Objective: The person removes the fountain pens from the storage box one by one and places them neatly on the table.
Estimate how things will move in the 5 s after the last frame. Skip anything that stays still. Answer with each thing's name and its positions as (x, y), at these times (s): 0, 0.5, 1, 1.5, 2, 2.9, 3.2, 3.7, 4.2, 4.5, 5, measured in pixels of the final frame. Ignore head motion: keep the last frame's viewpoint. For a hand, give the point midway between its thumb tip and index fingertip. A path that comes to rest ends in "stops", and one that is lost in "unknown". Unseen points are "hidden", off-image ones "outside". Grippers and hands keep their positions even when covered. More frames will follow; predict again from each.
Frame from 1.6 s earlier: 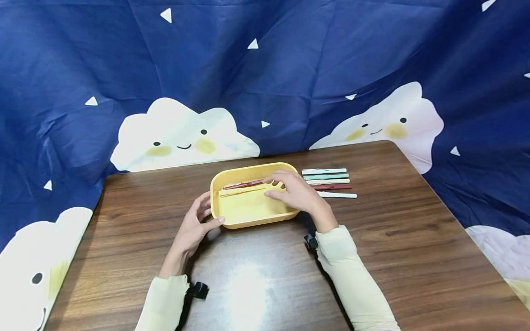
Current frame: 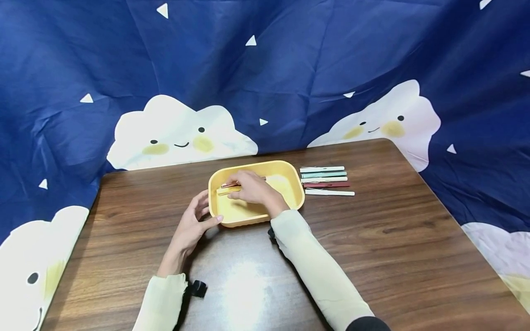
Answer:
yellow fountain pen: (235, 190) (234, 190) (233, 197) (233, 197) (233, 194) (234, 189) (235, 188) (238, 186) (242, 186) (246, 183) (256, 181)
right hand: (234, 191) (236, 195) (236, 197) (238, 198) (236, 195) (238, 189) (241, 188) (245, 187) (248, 187) (251, 184) (259, 181)

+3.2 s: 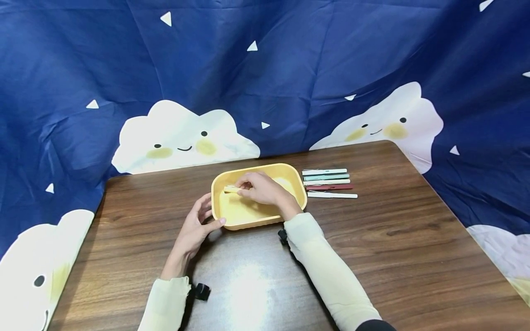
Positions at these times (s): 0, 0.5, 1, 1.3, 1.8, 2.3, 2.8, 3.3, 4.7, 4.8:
yellow fountain pen: (238, 190) (241, 189) (244, 189) (248, 186) (258, 184) (267, 184) (279, 184) (285, 186) (308, 191) (310, 191)
right hand: (243, 191) (247, 190) (250, 189) (254, 187) (261, 183) (271, 183) (283, 185) (290, 187) (310, 191) (311, 191)

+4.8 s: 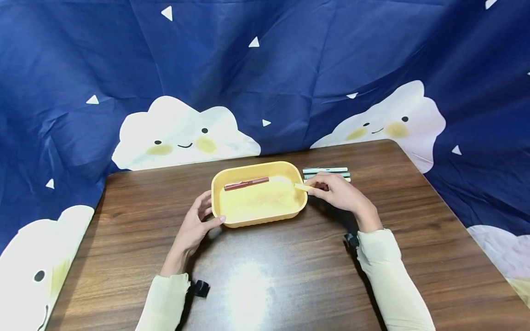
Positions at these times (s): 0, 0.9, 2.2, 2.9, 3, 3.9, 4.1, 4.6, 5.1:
yellow fountain pen: (311, 189) (324, 194) stops
right hand: (312, 190) (327, 194) (325, 194) (327, 194) (327, 195) (326, 188) (324, 187) (314, 185) (300, 182)

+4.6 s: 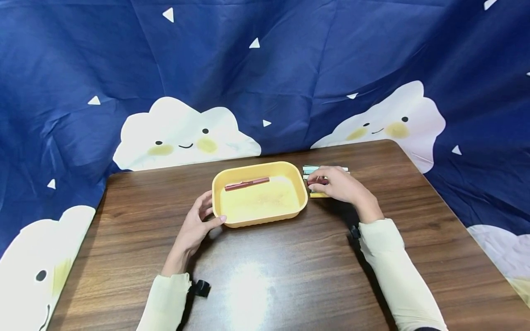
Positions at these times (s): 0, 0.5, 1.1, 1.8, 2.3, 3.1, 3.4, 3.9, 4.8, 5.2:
right hand: (315, 185) (301, 182) (282, 175) (260, 174) (251, 180) (237, 188) (240, 188) (243, 188) stops

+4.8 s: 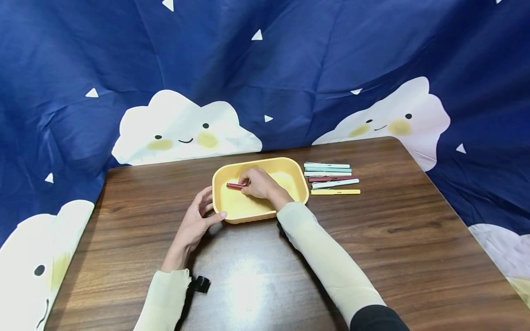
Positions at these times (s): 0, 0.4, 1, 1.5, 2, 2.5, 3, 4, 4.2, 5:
dark red fountain pen: (242, 187) (241, 185) (243, 184) (246, 182) (250, 180) (254, 179) (263, 175) (283, 173) (288, 173) (299, 176)
right hand: (247, 189) (246, 187) (248, 186) (251, 184) (255, 183) (260, 181) (268, 175) (288, 174) (293, 173) (303, 175)

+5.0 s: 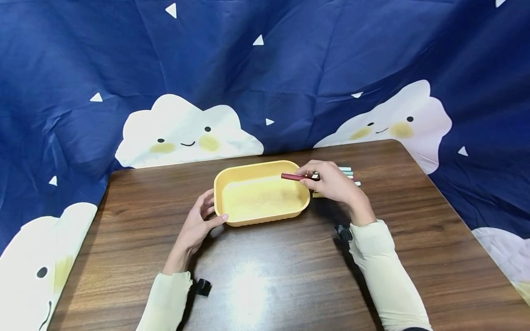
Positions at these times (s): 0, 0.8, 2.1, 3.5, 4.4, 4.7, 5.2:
dark red fountain pen: (300, 178) (317, 183) (330, 198) stops
right hand: (304, 178) (322, 185) (335, 198) (338, 195) (336, 193) (336, 192) (333, 189)

